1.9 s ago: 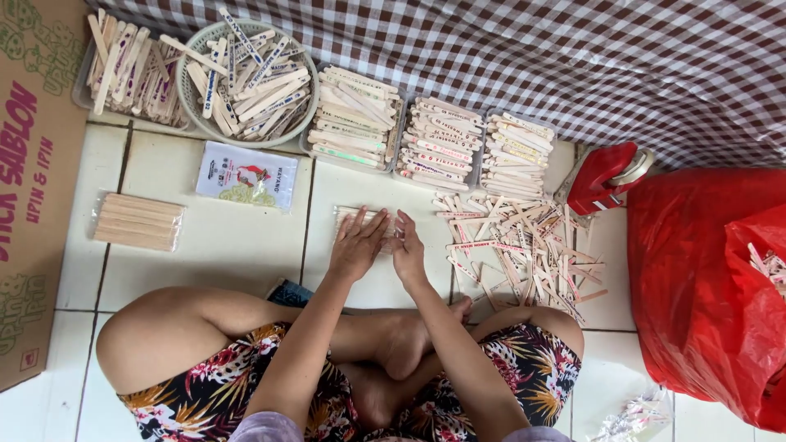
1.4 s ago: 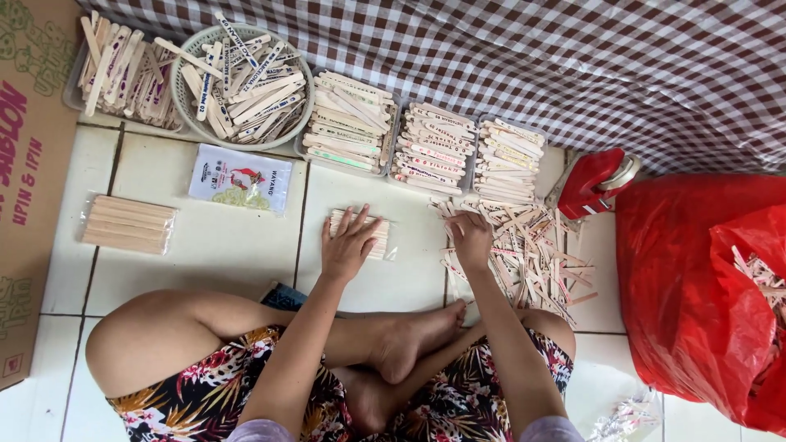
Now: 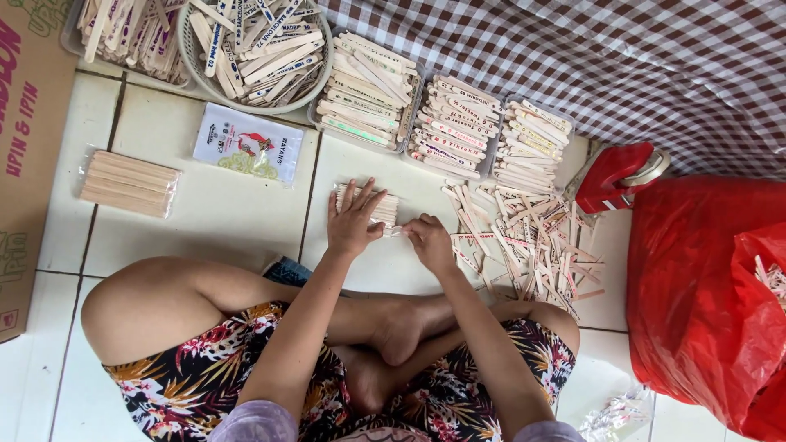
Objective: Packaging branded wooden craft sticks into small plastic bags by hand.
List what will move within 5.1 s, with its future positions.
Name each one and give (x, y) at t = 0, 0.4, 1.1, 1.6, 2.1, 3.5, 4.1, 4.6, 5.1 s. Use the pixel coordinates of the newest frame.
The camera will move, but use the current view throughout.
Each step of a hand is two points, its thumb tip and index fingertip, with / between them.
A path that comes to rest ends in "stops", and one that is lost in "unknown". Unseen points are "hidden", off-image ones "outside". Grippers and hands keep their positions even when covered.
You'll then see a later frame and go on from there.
clear plastic bag of wooden sticks: (367, 210) (369, 209) (367, 210) (366, 208) (417, 251) (398, 287) (405, 286) (410, 278) (372, 238)
printed wooden craft stick: (398, 230) (396, 229) (426, 228) (394, 228) hidden hidden hidden hidden hidden
left hand: (380, 225)/(384, 192) (382, 225)/(385, 192) (383, 220)/(386, 191) (387, 232)/(384, 188) (418, 241)/(413, 237) (400, 287)/(404, 282) (409, 289)/(411, 283) (392, 275)/(395, 274) (374, 250)/(382, 234)
right hand: (409, 230)/(404, 231) (409, 228)/(404, 230) (440, 233)/(445, 231) (395, 228)/(396, 226) (428, 251)/(430, 242) (409, 287)/(403, 284) (416, 293)/(415, 278) (431, 281)/(429, 270) (470, 233)/(468, 225)

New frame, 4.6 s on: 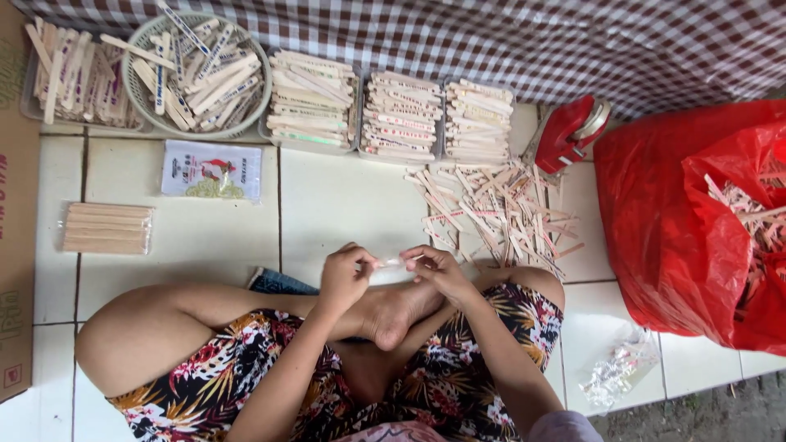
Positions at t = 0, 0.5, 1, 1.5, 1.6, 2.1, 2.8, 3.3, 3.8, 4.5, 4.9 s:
clear plastic bag of wooden sticks: (388, 263) (350, 235) (341, 216) (343, 216) (344, 217) (345, 217) (344, 225) (393, 258) (399, 283) (390, 263) (394, 249)
printed wooden craft stick: hidden hidden (392, 228) (377, 224) (373, 226) (368, 229) hidden hidden hidden hidden hidden
left hand: (370, 263)/(373, 262) (354, 246)/(358, 230) (352, 225)/(342, 198) (355, 226)/(342, 196) (356, 227)/(343, 197) (358, 233)/(349, 202) (358, 257)/(349, 209) (394, 252)/(393, 250) (395, 282)/(395, 275) (385, 253)/(385, 251) (389, 230)/(386, 233)
right hand: (408, 261)/(405, 252) (445, 215)/(443, 207) (394, 233)/(390, 227) (381, 227)/(379, 222) (381, 227)/(378, 222) (377, 230)/(376, 232) (401, 225)/(402, 213) (407, 261)/(402, 251) (412, 280)/(410, 274) (400, 256)/(400, 246) (402, 228)/(404, 232)

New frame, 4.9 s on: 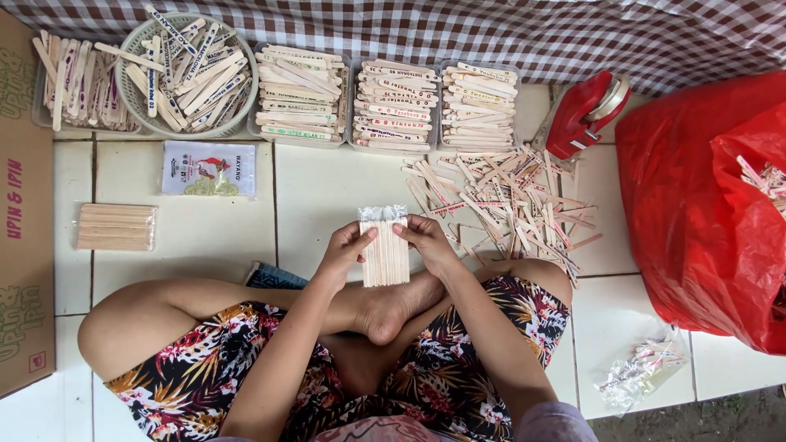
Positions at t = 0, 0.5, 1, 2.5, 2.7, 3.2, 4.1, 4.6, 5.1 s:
clear plastic bag of wooden sticks: (384, 248) (373, 222) (351, 222) stops
printed wooden craft stick: hidden hidden (421, 202) (386, 231) (384, 230) (378, 230) (381, 231) (380, 236) (394, 235)
left hand: (378, 228)/(377, 232) (368, 229)/(366, 226) (369, 241)/(366, 219) (365, 230)/(359, 203) (365, 229)/(360, 202) (368, 234)/(362, 205) stops
right hand: (392, 226)/(395, 231) (406, 216)/(404, 205) (424, 210)/(423, 206) (386, 233)/(385, 230) (386, 231)/(384, 230) (385, 233)/(385, 235) (389, 233)/(385, 235) (389, 240)/(386, 240) (410, 241)/(410, 240)

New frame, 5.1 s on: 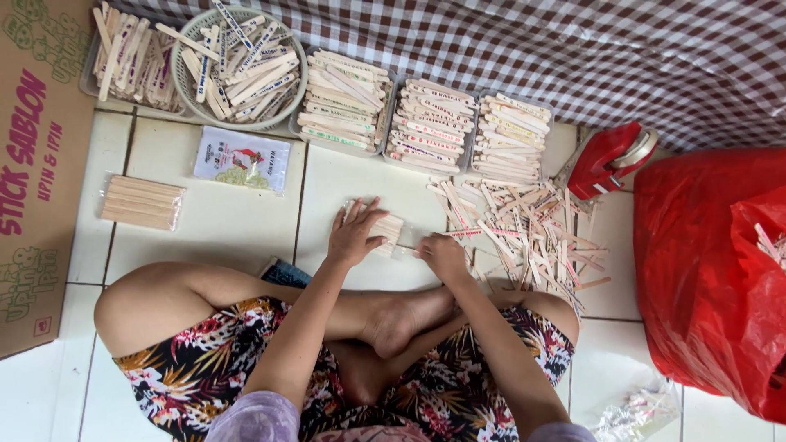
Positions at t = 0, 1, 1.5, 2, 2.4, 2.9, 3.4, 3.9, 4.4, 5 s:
clear plastic bag of wooden sticks: (373, 227) (373, 229) (369, 220) (399, 250) (412, 282) (420, 296) stops
printed wooden craft stick: (409, 249) (416, 249) (416, 233) hidden hidden hidden hidden hidden hidden hidden
left hand: (382, 242)/(385, 219) (382, 236)/(385, 214) (383, 241)/(394, 214) (401, 243)/(400, 232) (408, 285)/(414, 276) (416, 306)/(419, 291) (415, 302)/(419, 288) (415, 299)/(415, 297) (419, 301)/(422, 289) (422, 304)/(425, 293)
right hand: (423, 257)/(424, 256) (433, 257)/(433, 259) (432, 237)/(429, 233) (412, 235)/(413, 233) (424, 271)/(417, 267) (438, 303)/(442, 295) (432, 302)/(439, 303) (431, 304)/(435, 304) (428, 294)/(442, 305) (429, 297)/(428, 310)

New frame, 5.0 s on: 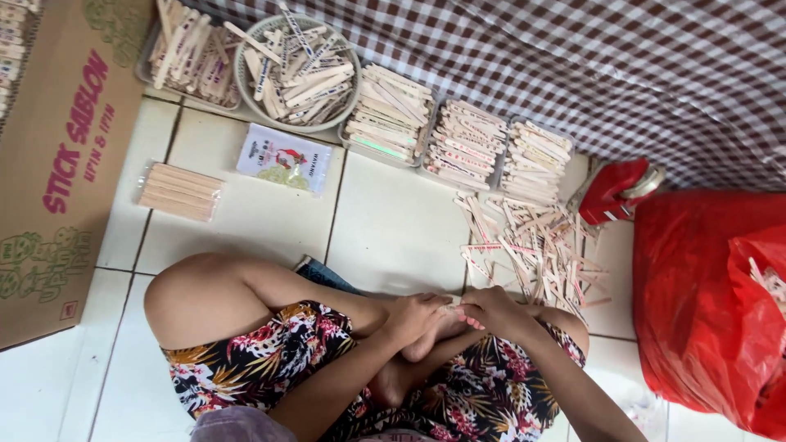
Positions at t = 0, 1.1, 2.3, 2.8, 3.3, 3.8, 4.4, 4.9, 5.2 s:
clear plastic bag of wooden sticks: (452, 306) (425, 275) (406, 271) (404, 272) (408, 272) (444, 264) (445, 286) (441, 288) (441, 297)
left hand: (446, 312)/(449, 303) (417, 275)/(419, 270) (398, 276)/(402, 266) (398, 273)/(402, 265) (399, 271)/(406, 260) (424, 250)/(423, 243) (439, 287)/(441, 282) (439, 292)/(439, 284) (438, 296)/(438, 291)
right hand: (462, 306)/(459, 319) (430, 279)/(432, 274) (415, 275)/(418, 275) (415, 276)/(420, 276) (418, 279)/(417, 274) (444, 264)/(456, 252) (438, 292)/(446, 280) (444, 300)/(449, 287) (445, 304)/(450, 298)

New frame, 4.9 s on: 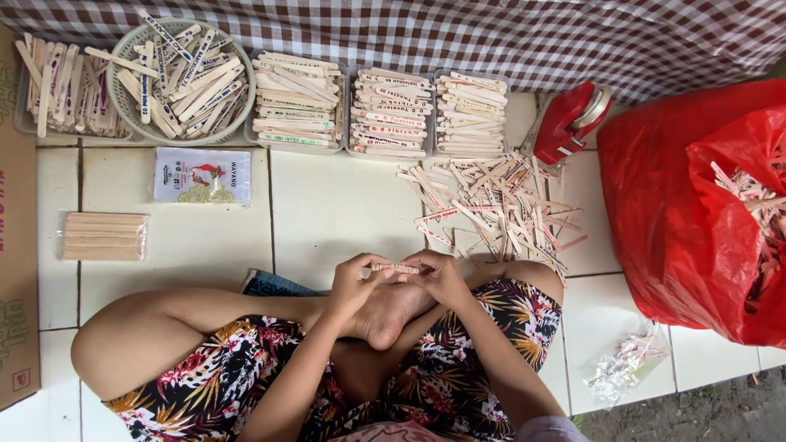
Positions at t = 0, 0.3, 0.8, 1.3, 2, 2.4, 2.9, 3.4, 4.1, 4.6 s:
clear plastic bag of wooden sticks: (394, 269) (396, 278) (386, 269) (386, 265) (386, 270) (387, 273) (392, 275) (387, 277) (381, 273) (436, 225)
piece of clear adhesive tape: hidden hidden hidden hidden hidden hidden hidden hidden (543, 173) (443, 224)
left hand: (394, 273)/(392, 265) (392, 278)/(392, 273) (379, 263)/(373, 251) (374, 254)/(373, 243) (378, 257)/(382, 257) (384, 268)/(379, 263) (386, 274)/(382, 278) (383, 275)/(379, 263) (374, 268)/(371, 260) (427, 230)/(420, 222)
right hand: (398, 280)/(401, 267) (399, 285)/(404, 278) (399, 269)/(405, 246) (401, 257)/(411, 246) (408, 259)/(405, 265) (535, 188)/(543, 176) (580, 133)/(574, 139) (558, 156)/(560, 158) (538, 175)/(536, 173) (445, 230)/(442, 234)

